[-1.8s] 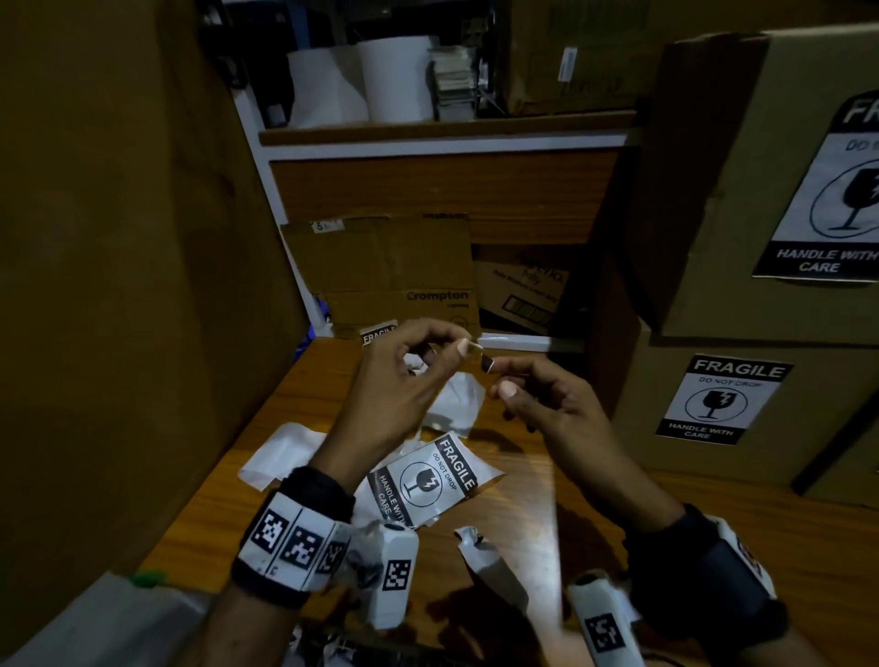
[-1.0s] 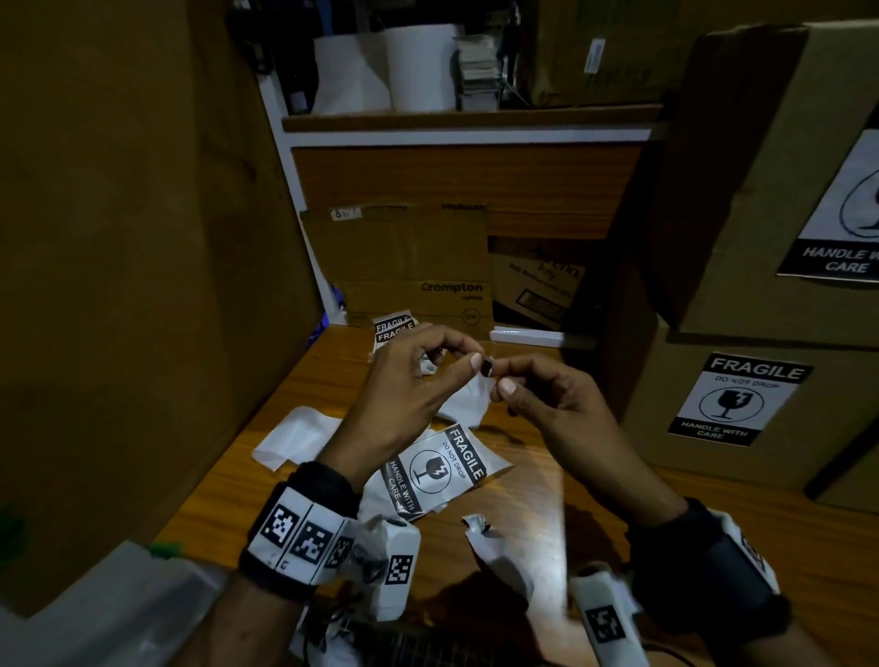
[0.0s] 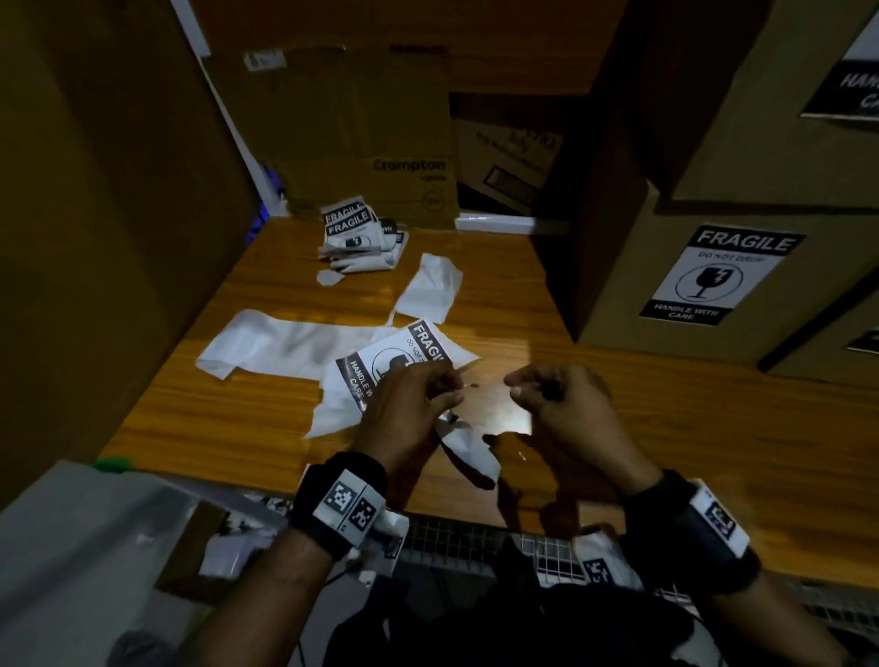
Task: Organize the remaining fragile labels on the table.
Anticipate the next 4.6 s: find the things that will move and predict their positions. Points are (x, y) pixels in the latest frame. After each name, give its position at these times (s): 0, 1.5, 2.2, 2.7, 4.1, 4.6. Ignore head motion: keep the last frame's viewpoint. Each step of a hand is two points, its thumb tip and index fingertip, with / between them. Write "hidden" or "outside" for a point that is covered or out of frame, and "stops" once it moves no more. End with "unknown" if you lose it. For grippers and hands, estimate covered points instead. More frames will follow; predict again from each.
crumpled strip of backing paper: (468, 448) (395, 517) (275, 618) hidden hidden hidden
left hand: (462, 394)/(462, 395) (353, 506)/(364, 473) (232, 573)/(246, 557) outside (193, 479)/(199, 465) (267, 365)/(271, 344)
right hand: (515, 384)/(506, 381) (457, 504)/(455, 466) (361, 558)/(350, 577) (119, 590)/(116, 563) (397, 367)/(401, 345) (375, 280)/(374, 262)

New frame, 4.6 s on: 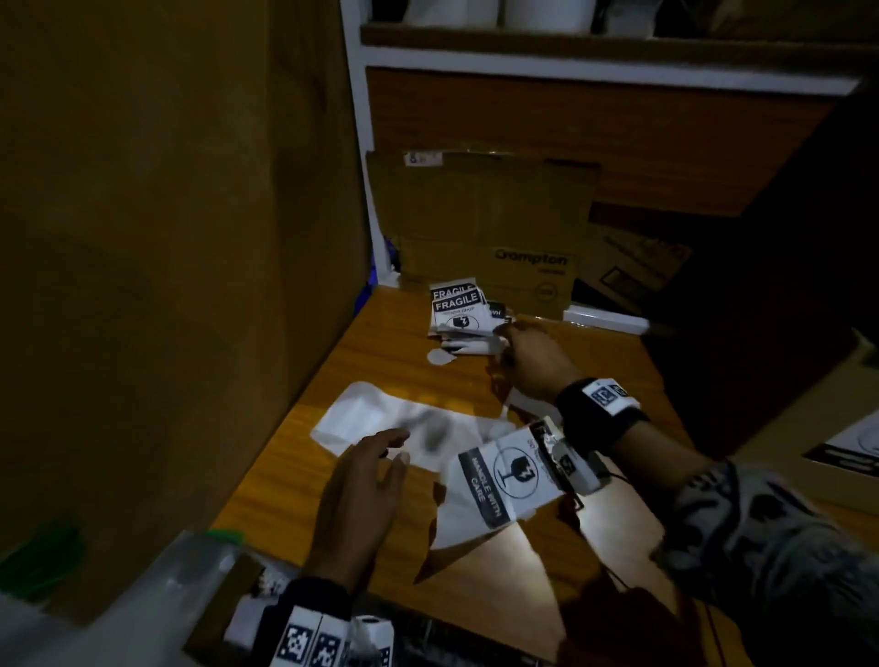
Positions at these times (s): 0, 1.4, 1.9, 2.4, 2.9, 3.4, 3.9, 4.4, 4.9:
fragile label: hidden hidden (463, 328) (530, 336) (707, 430) outside hidden hidden hidden
left hand: (403, 456)/(409, 433) (416, 345)/(421, 344) (436, 318)/(429, 319) (485, 297)/(473, 283) (652, 348)/(653, 362) outside unknown
right hand: (496, 369)/(496, 349) (473, 335)/(473, 333) (496, 353)/(485, 336) (564, 310)/(568, 308) (750, 401)/(760, 345) outside unknown

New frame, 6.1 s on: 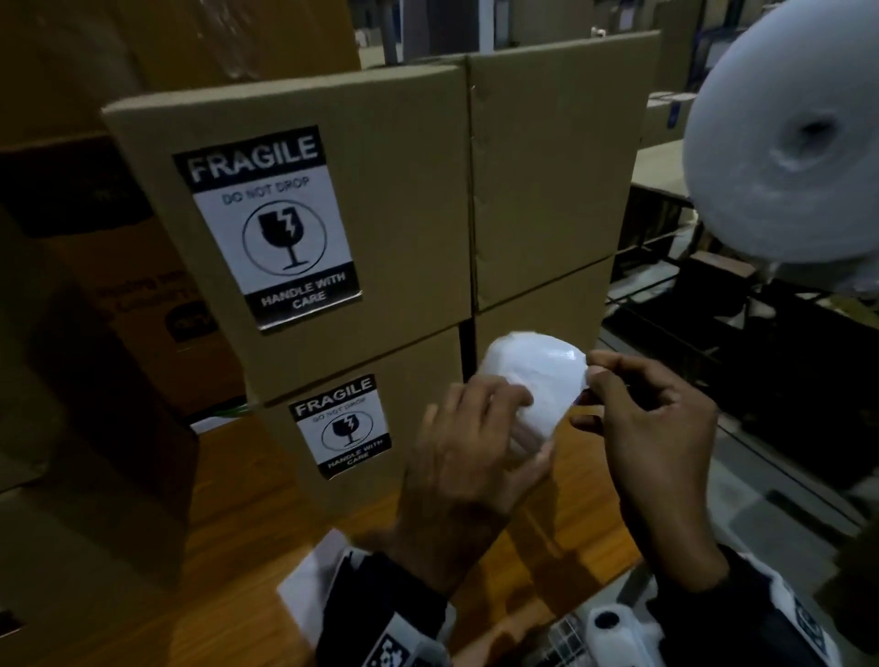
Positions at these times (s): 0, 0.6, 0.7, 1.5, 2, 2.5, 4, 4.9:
fragile label: (533, 381) (582, 330) (584, 319) (539, 226) (533, 198) (539, 171) (533, 162) (524, 161)
left hand: (564, 442)/(534, 402) (546, 329)/(550, 322) (546, 320)/(549, 313) (507, 158)/(494, 155) (514, 137)/(493, 131) (526, 106)/(508, 100) (511, 85)/(473, 41) (505, 74)/(473, 55)
right hand: (597, 361)/(593, 351) (672, 288)/(650, 220) (656, 292)/(647, 209) (575, 139)/(573, 148) (577, 117)/(576, 123) (582, 88)/(584, 93) (574, 67)/(589, 76) (533, 230)/(558, 217)

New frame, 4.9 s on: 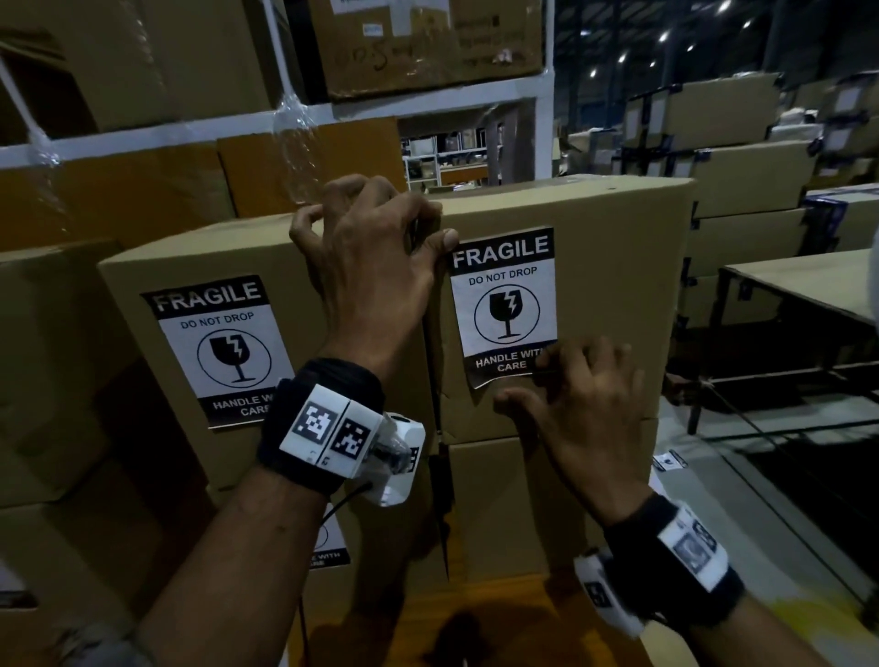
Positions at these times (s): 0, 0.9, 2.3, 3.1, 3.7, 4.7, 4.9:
fragile label: (505, 308) (504, 306) (503, 310) (520, 341) (516, 330) (503, 317) (505, 317)
left hand: (457, 234)/(429, 215) (417, 250)/(416, 195) (435, 310)/(416, 208) (471, 271)/(451, 260) (467, 263)/(450, 261) (467, 256)/(443, 259) (462, 252)/(421, 226)
right hand: (498, 385)/(546, 372) (540, 373)/(572, 357) (534, 269)/(558, 244) (561, 260)/(588, 243) (551, 244)/(568, 252) (535, 244)/(560, 250) (545, 234)/(602, 200)

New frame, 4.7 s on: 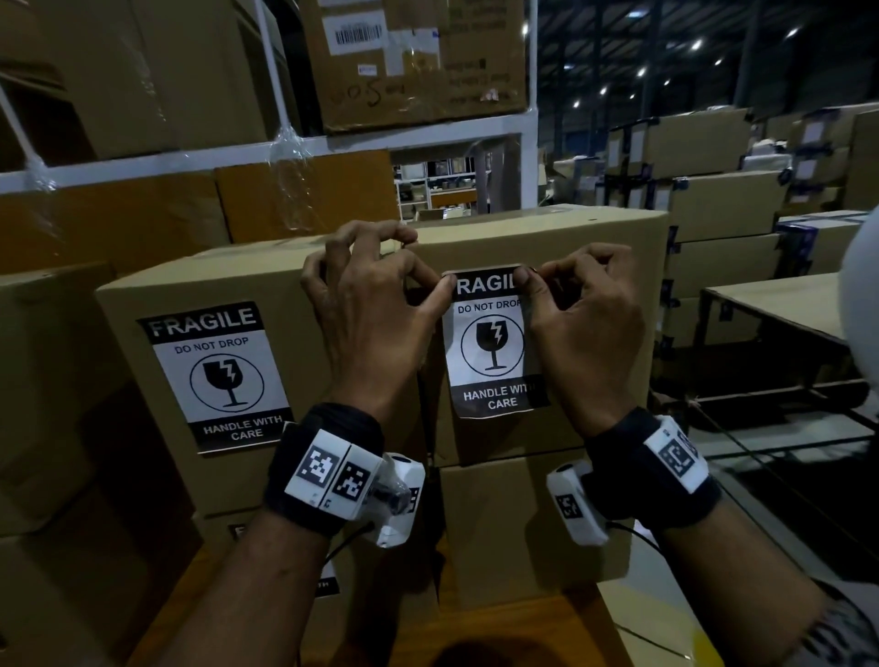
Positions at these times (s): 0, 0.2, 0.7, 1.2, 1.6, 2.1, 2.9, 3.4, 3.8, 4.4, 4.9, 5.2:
left hand: (458, 284)/(434, 287) (453, 280)/(413, 256) (450, 264)/(419, 240) (448, 264)/(424, 240) (445, 267)/(426, 244) (441, 269)/(424, 244) (439, 280)/(421, 239) (426, 289)/(416, 239) (435, 267)/(422, 243) (420, 274)/(424, 250) (423, 261)/(427, 243) (402, 277)/(419, 230)
right hand: (522, 273)/(546, 278) (531, 264)/(584, 232) (512, 292)/(595, 235) (484, 346)/(555, 294) (460, 421)/(520, 372) (512, 399)/(562, 377) (481, 425)/(525, 399) (447, 419)/(501, 393) (490, 291)/(540, 303) (443, 293)/(500, 302) (523, 385)/(563, 403) (458, 350)/(503, 343)

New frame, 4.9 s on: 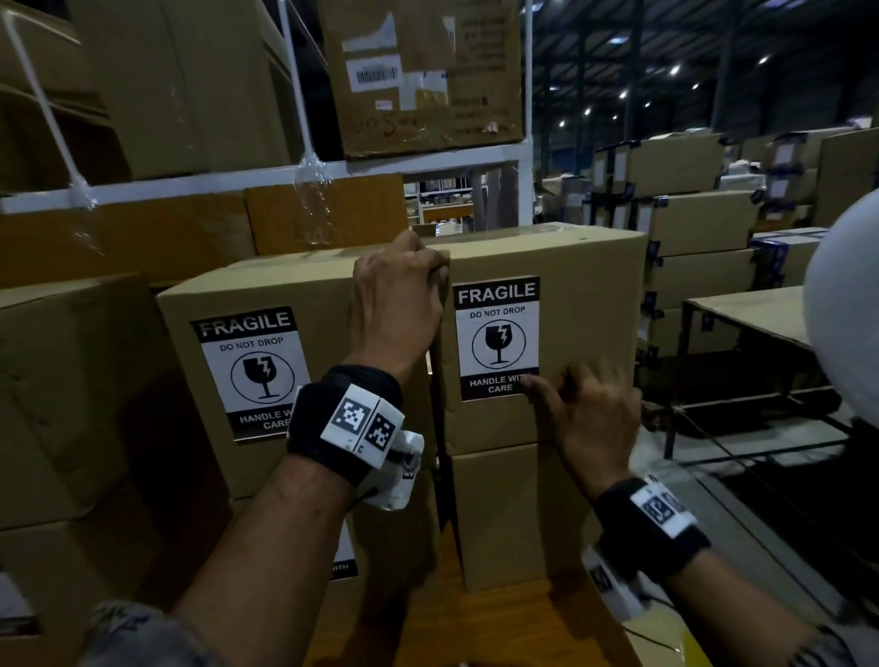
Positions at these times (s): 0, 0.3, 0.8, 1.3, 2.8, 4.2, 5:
left hand: (443, 271)/(445, 256) (425, 284)/(439, 245) (255, 476)/(260, 430) outside outside outside outside
right hand: (526, 378)/(560, 395) (470, 348)/(508, 341) (441, 516)/(457, 513) outside outside outside outside

